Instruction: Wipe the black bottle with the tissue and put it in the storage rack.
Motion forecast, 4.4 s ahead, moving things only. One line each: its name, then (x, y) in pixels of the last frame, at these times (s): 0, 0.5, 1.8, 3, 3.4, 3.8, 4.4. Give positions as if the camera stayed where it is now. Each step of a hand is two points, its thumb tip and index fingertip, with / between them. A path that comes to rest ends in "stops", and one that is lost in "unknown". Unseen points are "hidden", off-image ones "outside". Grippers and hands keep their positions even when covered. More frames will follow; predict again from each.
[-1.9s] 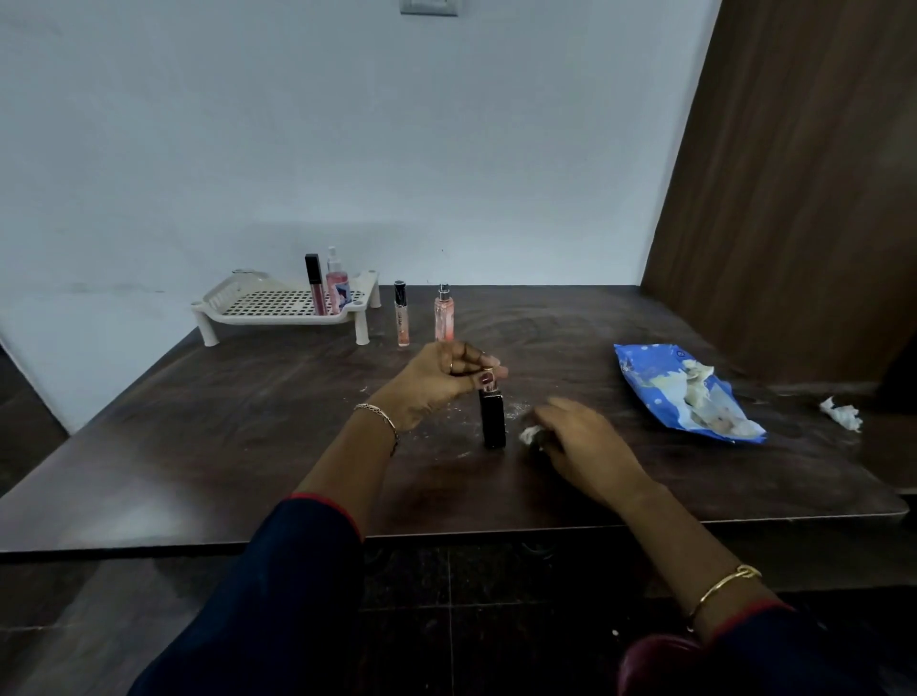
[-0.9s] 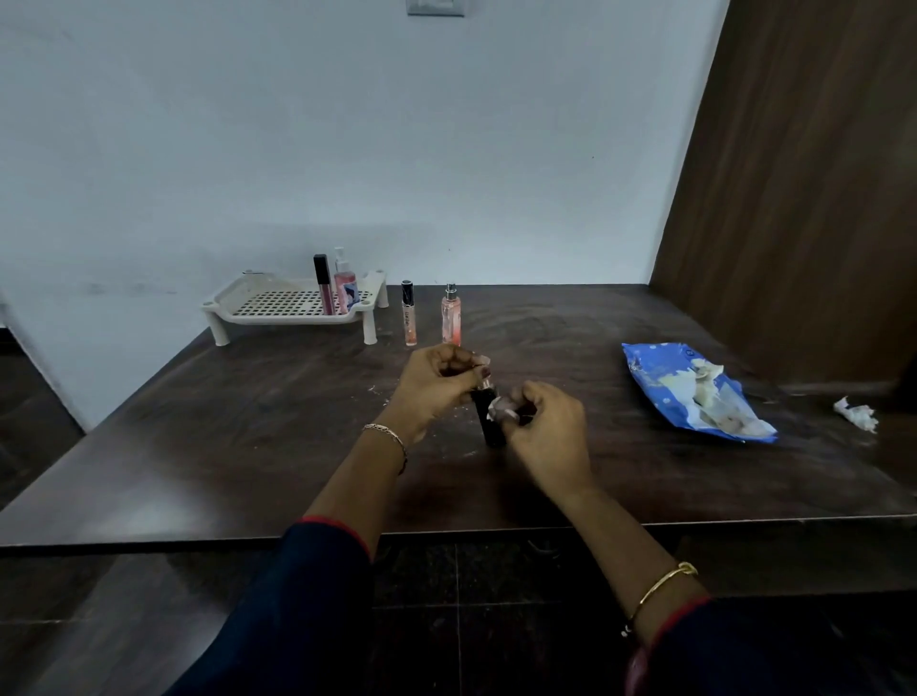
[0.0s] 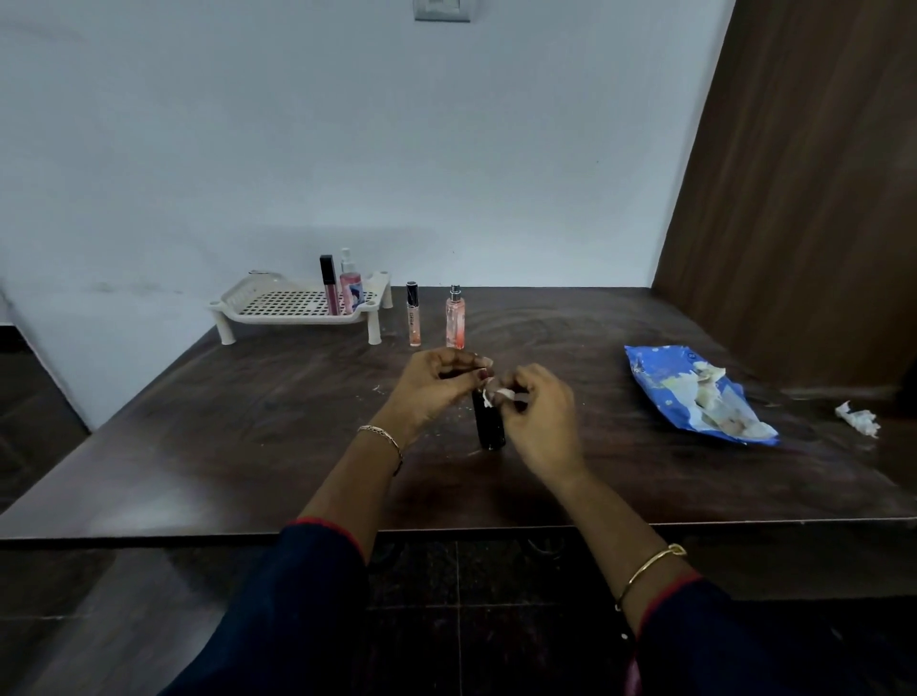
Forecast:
small crumpled white tissue: (496, 393) (494, 414) (512, 435) (524, 396) (513, 384) (495, 443) (492, 403)
right hand: (497, 396)/(498, 394) (491, 412)/(507, 424) (517, 443)/(510, 440) (525, 395)/(529, 396) (525, 393)/(514, 376) (506, 447)/(499, 445) (513, 410)/(496, 404)

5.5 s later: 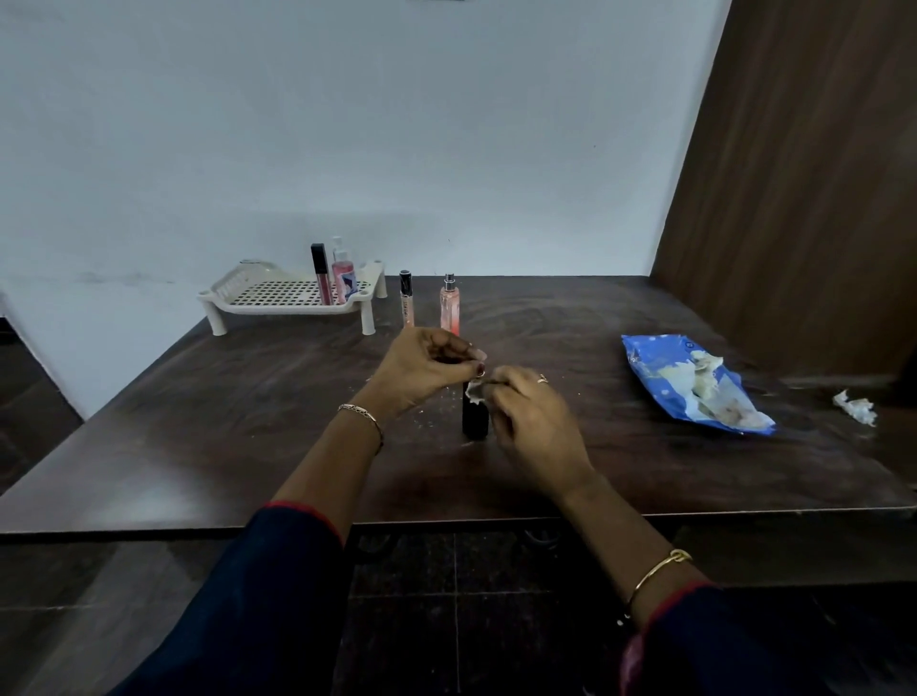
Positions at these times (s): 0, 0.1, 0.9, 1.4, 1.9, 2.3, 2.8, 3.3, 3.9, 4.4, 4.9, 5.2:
black perfume bottle: (474, 409) (472, 410) (475, 411) (475, 410) (478, 405) (484, 400) (471, 416) (474, 410) (468, 412) (391, 363) (274, 268) (282, 266)
small crumpled white tissue: (476, 392) (472, 391) (510, 376) (489, 409) (502, 391) (492, 426) (522, 410) (481, 422) (508, 435) (458, 369) (394, 343) (383, 342)
left hand: (480, 368)/(480, 356) (479, 369)/(481, 359) (472, 374)/(480, 359) (478, 374)/(484, 360) (473, 366)/(478, 355) (486, 355)/(485, 349) (485, 374)/(481, 366) (478, 365)/(476, 356) (471, 367)/(465, 356) (391, 324)/(383, 307) (272, 235)/(265, 219) (281, 239)/(273, 224)
right hand: (490, 402)/(478, 388) (484, 407)/(472, 394) (521, 382)/(512, 376) (499, 415)/(489, 413) (520, 395)/(504, 385) (504, 430)/(492, 428) (541, 416)/(526, 410) (501, 427)/(485, 425) (527, 435)/(507, 429) (463, 376)/(456, 368) (396, 344)/(392, 339) (384, 345)/(376, 339)

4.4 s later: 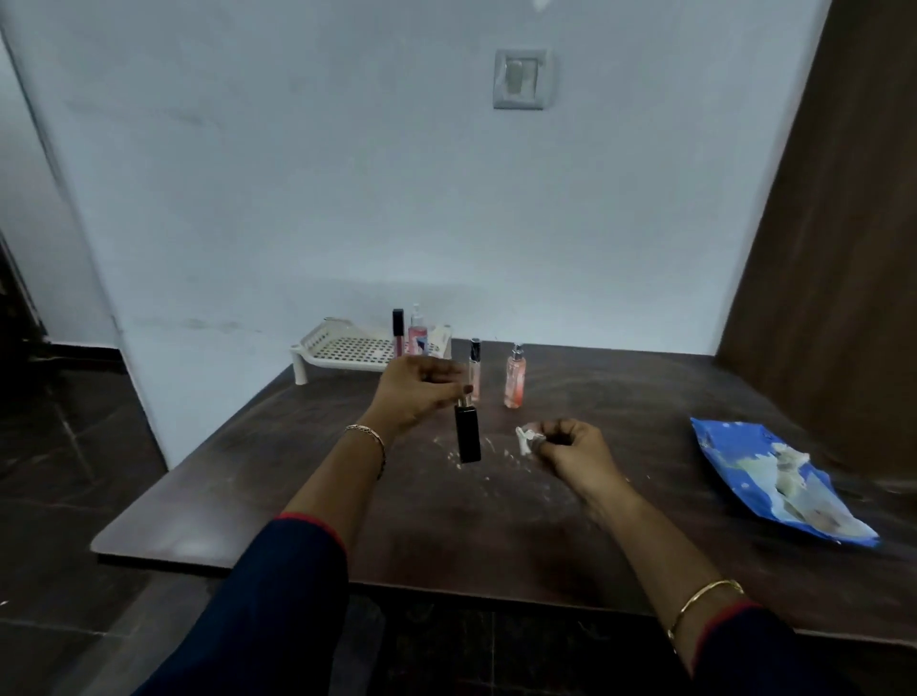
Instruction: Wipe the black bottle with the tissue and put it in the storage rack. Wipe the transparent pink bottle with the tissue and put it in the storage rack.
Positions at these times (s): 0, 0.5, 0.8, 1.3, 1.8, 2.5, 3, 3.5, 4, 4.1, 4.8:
black perfume bottle: (467, 429) (365, 332) (368, 329) (373, 340) stops
small crumpled white tissue: (527, 439) (464, 407) (451, 404) (445, 406) (489, 406) (547, 414) (600, 406) (611, 463) (585, 462) (583, 461) (596, 472)
transparent pink bottle: (514, 379) (514, 379) (514, 379) (514, 379) (514, 379) (512, 377) (544, 411) (585, 478) (584, 476) (585, 475) (592, 474)
left hand: (469, 391)/(461, 374) (365, 302)/(360, 288) (368, 304)/(362, 290) (377, 318)/(370, 305) (440, 286)/(437, 284) (516, 338)/(520, 338) (537, 359)/(536, 360) (597, 434)/(595, 424) (598, 429)/(590, 422) (598, 429)/(591, 420) (611, 431)/(602, 425)
right hand: (531, 446)/(525, 438) (465, 408)/(462, 403) (452, 407)/(444, 400) (447, 408)/(441, 402) (488, 408)/(484, 404) (549, 418)/(547, 413) (587, 414)/(594, 398) (627, 477)/(615, 457) (604, 476)/(583, 461) (601, 481)/(584, 463) (616, 483)/(600, 469)

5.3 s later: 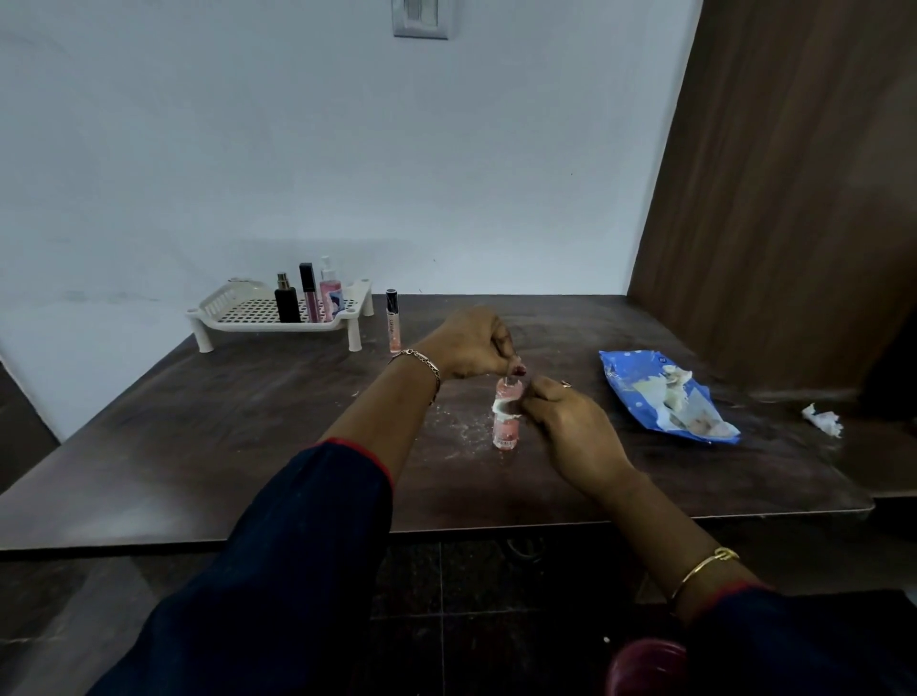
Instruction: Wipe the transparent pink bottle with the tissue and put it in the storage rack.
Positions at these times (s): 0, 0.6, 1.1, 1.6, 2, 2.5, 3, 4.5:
small crumpled white tissue: (504, 409) (508, 423) (506, 451) (543, 385) (532, 383) (504, 399) (502, 420) (512, 422)
right hand: (520, 414)/(507, 407) (528, 426)/(516, 420) (519, 450)/(508, 445) (549, 389)/(542, 385) (538, 389)/(532, 386) (516, 407)/(511, 397) (515, 426)/(507, 422) (529, 429)/(515, 422)

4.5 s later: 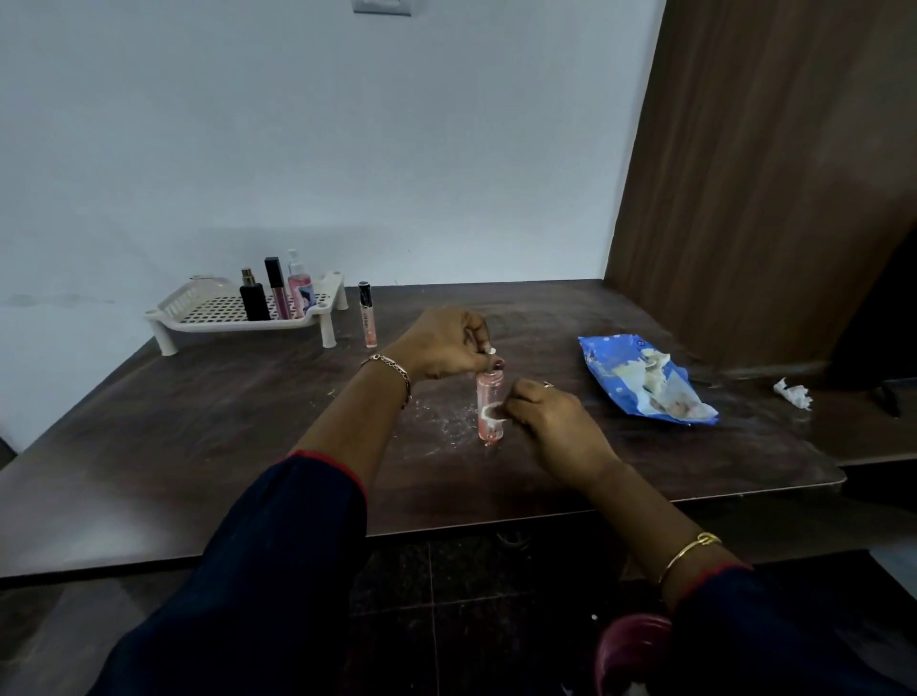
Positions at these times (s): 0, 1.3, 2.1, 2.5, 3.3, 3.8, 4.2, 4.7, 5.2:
small crumpled white tissue: (493, 415) (491, 436) (486, 414) (490, 434) (478, 408) (513, 436) (516, 405) (458, 380) (458, 431)
transparent pink bottle: (490, 403) (486, 399) (480, 398) (480, 397) (481, 398) (475, 400) (469, 404) (466, 406) (458, 399)
left hand: (499, 367)/(490, 356) (492, 365)/(487, 352) (478, 361)/(478, 346) (476, 360)/(476, 345) (482, 355)/(474, 345) (469, 368)/(474, 351) (469, 367)/(479, 350) (463, 365)/(457, 350) (454, 362)/(452, 346)
right hand: (510, 422)/(495, 415) (511, 439)/(496, 433) (506, 410)/(481, 408) (508, 432)/(489, 433) (496, 411)/(477, 400) (524, 432)/(517, 436) (510, 417)/(523, 407) (476, 393)/(469, 386) (468, 436)/(465, 430)

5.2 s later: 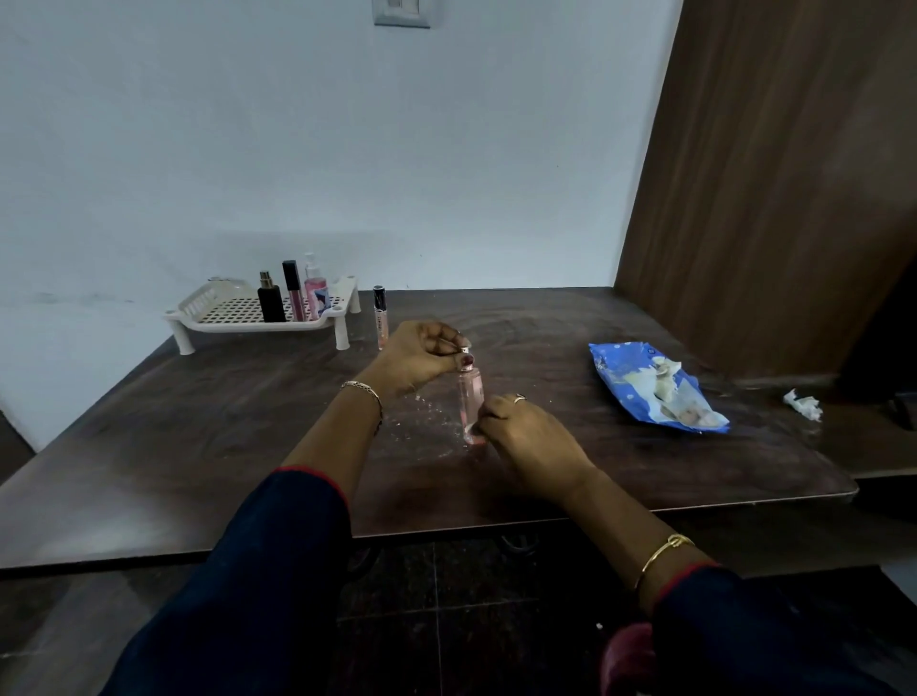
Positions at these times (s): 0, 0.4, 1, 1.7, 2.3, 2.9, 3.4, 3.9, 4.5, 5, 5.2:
small crumpled white tissue: (471, 433) (496, 419) (478, 406) (455, 390) (452, 391) (462, 396) (459, 443) (462, 396) (470, 390) (489, 412) (484, 384)
left hand: (468, 366)/(466, 350) (459, 370)/(460, 353) (474, 363)/(471, 354) (466, 365)/(460, 356) (450, 368)/(447, 353) (463, 363)/(465, 350) stops
right hand: (481, 438)/(478, 433) (499, 414)/(505, 417) (481, 408)/(465, 396) (471, 401)/(459, 398) (469, 405)/(459, 405) (475, 413)/(467, 404) (477, 451)/(471, 441) (485, 396)/(466, 392) (491, 392)/(470, 384) (497, 414)/(492, 409) (499, 385)/(490, 378)

